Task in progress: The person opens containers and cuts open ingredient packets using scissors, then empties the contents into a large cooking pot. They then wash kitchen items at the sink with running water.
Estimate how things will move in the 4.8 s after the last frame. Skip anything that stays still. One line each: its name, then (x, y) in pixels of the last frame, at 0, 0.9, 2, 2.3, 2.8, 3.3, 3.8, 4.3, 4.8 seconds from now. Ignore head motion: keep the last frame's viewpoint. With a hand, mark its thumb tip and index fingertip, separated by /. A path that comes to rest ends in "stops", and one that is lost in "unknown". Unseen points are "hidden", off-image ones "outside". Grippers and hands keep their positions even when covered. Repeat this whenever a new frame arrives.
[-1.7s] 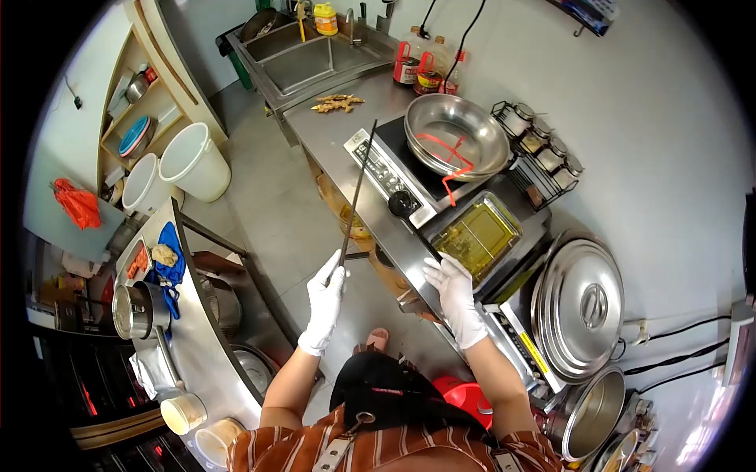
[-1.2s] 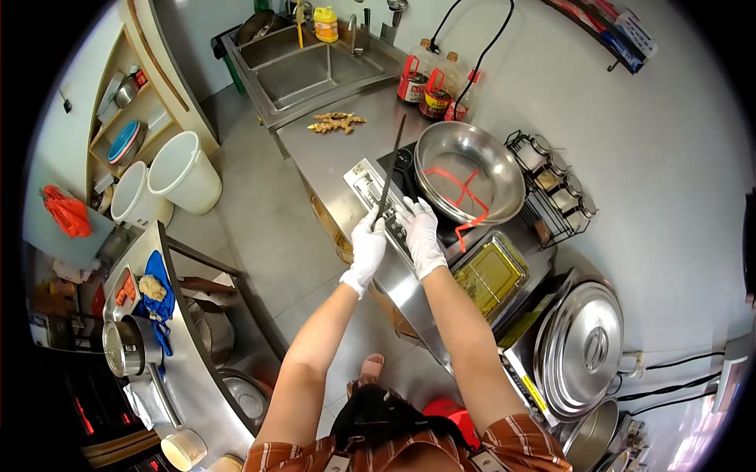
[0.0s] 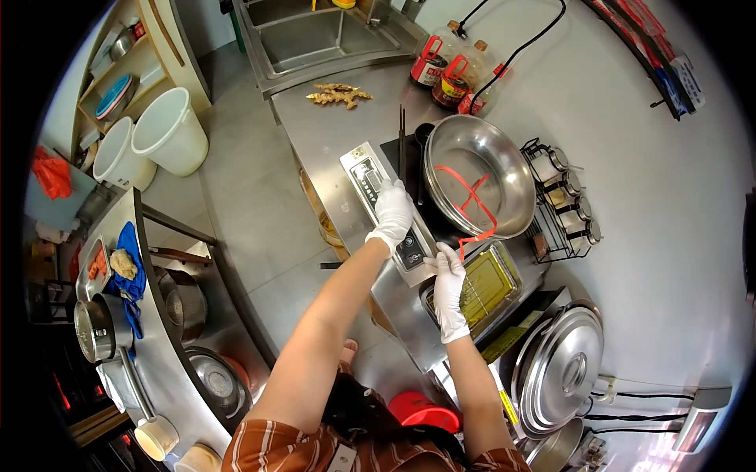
long dark chopsticks: (402, 144) (394, 205) hidden hidden hidden hidden hidden hidden hidden
clear lid with blue rim: hidden (179, 466) (179, 466) outside outside outside outside outside outside
left hand: (405, 196)/(401, 186) (344, 354)/(339, 338) outside (201, 468)/(199, 469) outside outside outside outside outside
right hand: (441, 254)/(437, 246) (379, 323)/(371, 313) (185, 448)/(187, 449) (192, 439)/(195, 441) (218, 456)/(222, 458) outside outside (186, 468)/(176, 456) outside/(173, 460)

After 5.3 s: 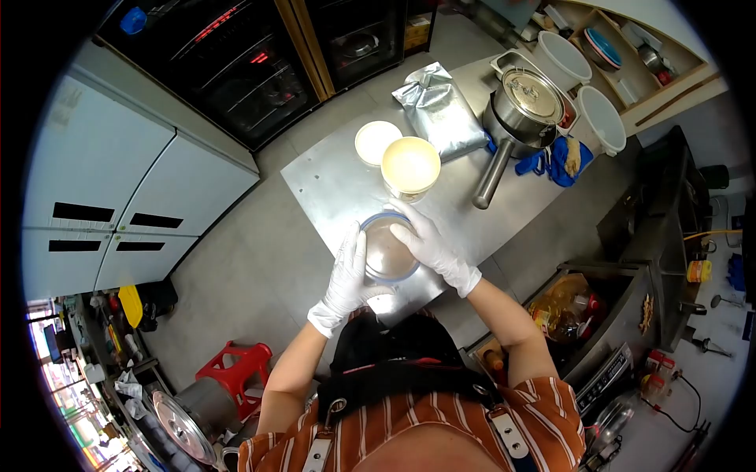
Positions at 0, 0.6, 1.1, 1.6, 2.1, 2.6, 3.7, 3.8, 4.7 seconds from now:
white round tub lid: (377, 143) (377, 138) (386, 125) (397, 150) (400, 149) (356, 118) (102, 181) (106, 169) (100, 68)
white printed seasoning tub: (410, 169) (410, 169) (410, 169) (401, 167) (397, 167) (354, 137) (136, 188) (133, 165) (117, 77)
left hand: (388, 296)/(362, 231) (364, 160)/(366, 155) (376, 138)/(384, 143) (376, 146)/(382, 156) (368, 156)/(376, 170) (321, 113)/(357, 115) (122, 175)/(148, 154) (113, 180)/(128, 147) (108, 93)/(126, 71)
right hand: (393, 229)/(393, 202) (428, 183)/(428, 165) (363, 168)/(417, 100) (386, 182)/(415, 122) (391, 176)/(411, 125) (306, 151)/(362, 66) (108, 229)/(93, 150) (91, 158)/(125, 134) (103, 76)/(118, 35)

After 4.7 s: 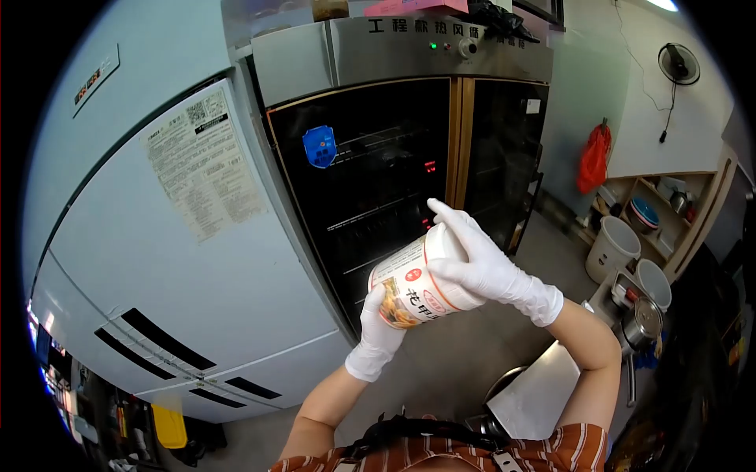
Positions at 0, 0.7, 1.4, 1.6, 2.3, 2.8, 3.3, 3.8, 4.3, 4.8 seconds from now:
clear lid with blue rim: (594, 451) (594, 451) (594, 451) (594, 451) (594, 451) (597, 429) (522, 94) outside hidden hidden
clear plastic container of tan paste: (581, 452) (581, 452) (581, 452) (581, 452) (581, 452) (587, 429) (506, 107) outside hidden hidden
white round tub lid: (455, 265) outside outside outside outside outside outside outside hidden hidden
white printed seasoning tub: (423, 281) outside outside (340, 1) hidden hidden outside outside hidden hidden
left hand: (377, 283)/(398, 262) outside/(365, 3) (339, 11)/(337, 9) (342, 14)/(331, 13) (555, 375)/(568, 374) (577, 432)/(594, 404) (504, 137)/(479, 77) outside (310, 13)/(302, 2) (526, 272)/(536, 268)
right hand: (429, 272)/(435, 205) outside (348, 22)/(344, 18) (360, 42)/(360, 33) (644, 445)/(651, 441) (574, 439)/(581, 434) (513, 143)/(517, 117) (323, 5)/outside (380, 170)/(372, 166) (646, 351)/(643, 351)

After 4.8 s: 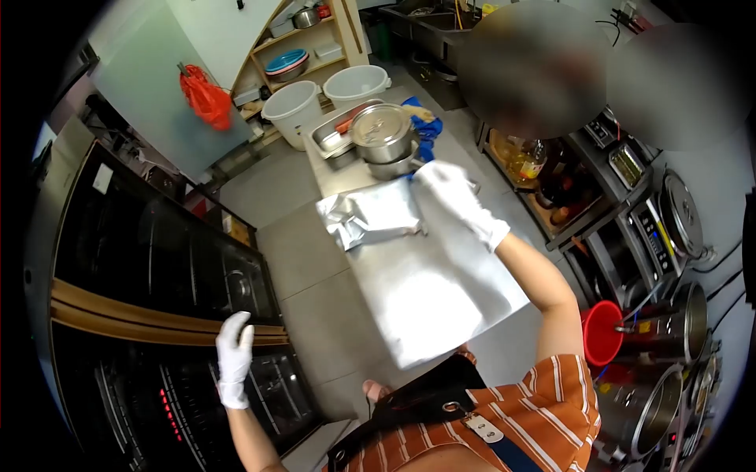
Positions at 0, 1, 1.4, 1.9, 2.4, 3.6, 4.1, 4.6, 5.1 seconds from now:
silver foil bag: (372, 214) (371, 217) (395, 224) (443, 265) stops
blue-handled scissors: hidden (422, 138) (484, 148) (490, 343) (459, 341) (445, 320) (446, 318) (475, 329) (461, 329)
left hand: (248, 330)/(245, 313) (334, 234)/(337, 236) (376, 236)/(383, 243) (421, 297)/(428, 303) (427, 312)/(435, 319) (425, 311)/(436, 318) (423, 310)/(432, 318) (426, 302)/(430, 306) (417, 304)/(426, 309)
right hand: (424, 176)/(421, 177) (426, 143)/(430, 137) (477, 147)/(488, 146) (486, 345)/(483, 353) (456, 345)/(458, 353) (443, 325)/(450, 334) (441, 317)/(451, 331) (477, 328)/(480, 346) (462, 331)/(468, 342)

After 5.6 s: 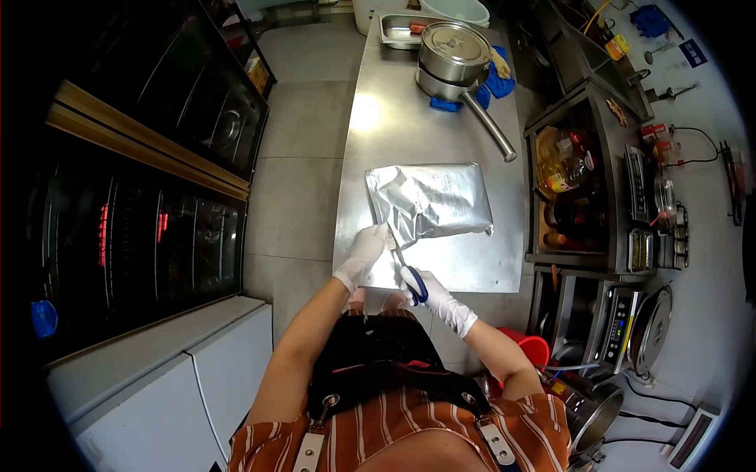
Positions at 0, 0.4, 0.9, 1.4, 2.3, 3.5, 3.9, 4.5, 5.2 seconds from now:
silver foil bag: (429, 202) (424, 201) (416, 202) (428, 200) (426, 201) (466, 206) (464, 195) (474, 210) (474, 210)
blue-handled scissors: (405, 267) (398, 254) (390, 229) (387, 188) (488, 192) (511, 189) (504, 189) (469, 210) (532, 216)
narrow silver foil strip: hidden hidden hidden (338, 244) (417, 133) stops
clear packet of beige powder: hidden hidden hidden hidden hidden (360, 223) (404, 212) (404, 215) (489, 186)
left hand: (383, 226)/(388, 236) (382, 227)/(389, 239) (373, 240)/(380, 250) (337, 272)/(338, 285) (382, 214)/(388, 211) (352, 224)/(351, 206) (378, 217)/(379, 202) (359, 213)/(360, 220) (497, 176)/(490, 176)
right hand: (402, 267)/(401, 283) (394, 247)/(392, 270) (385, 228)/(390, 251) (379, 191)/(385, 210) (480, 201)/(489, 200) (512, 200)/(521, 197) (500, 201)/(511, 195) (470, 223)/(478, 217) (518, 218)/(522, 213)

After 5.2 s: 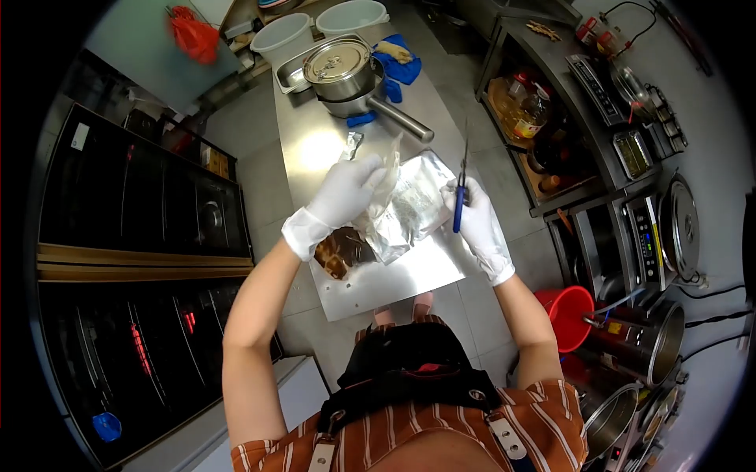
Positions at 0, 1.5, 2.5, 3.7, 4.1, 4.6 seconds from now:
blue-handled scissors: (461, 185) (431, 157) (458, 199) (372, 238) (399, 193) (433, 172)
clear packet of beige powder: (382, 186) (384, 198) (384, 186) (387, 196) (398, 184) (381, 197)
left hand: (383, 174)/(379, 176) (343, 217)/(332, 219) (366, 187)/(356, 191) (367, 194)/(359, 205) (374, 200)/(372, 209) (369, 201)/(366, 207)
right hand: (445, 195)/(450, 187) (417, 159)/(418, 157) (442, 209)/(436, 226) (373, 236)/(352, 264) (400, 186)/(378, 213) (429, 173)/(416, 197)

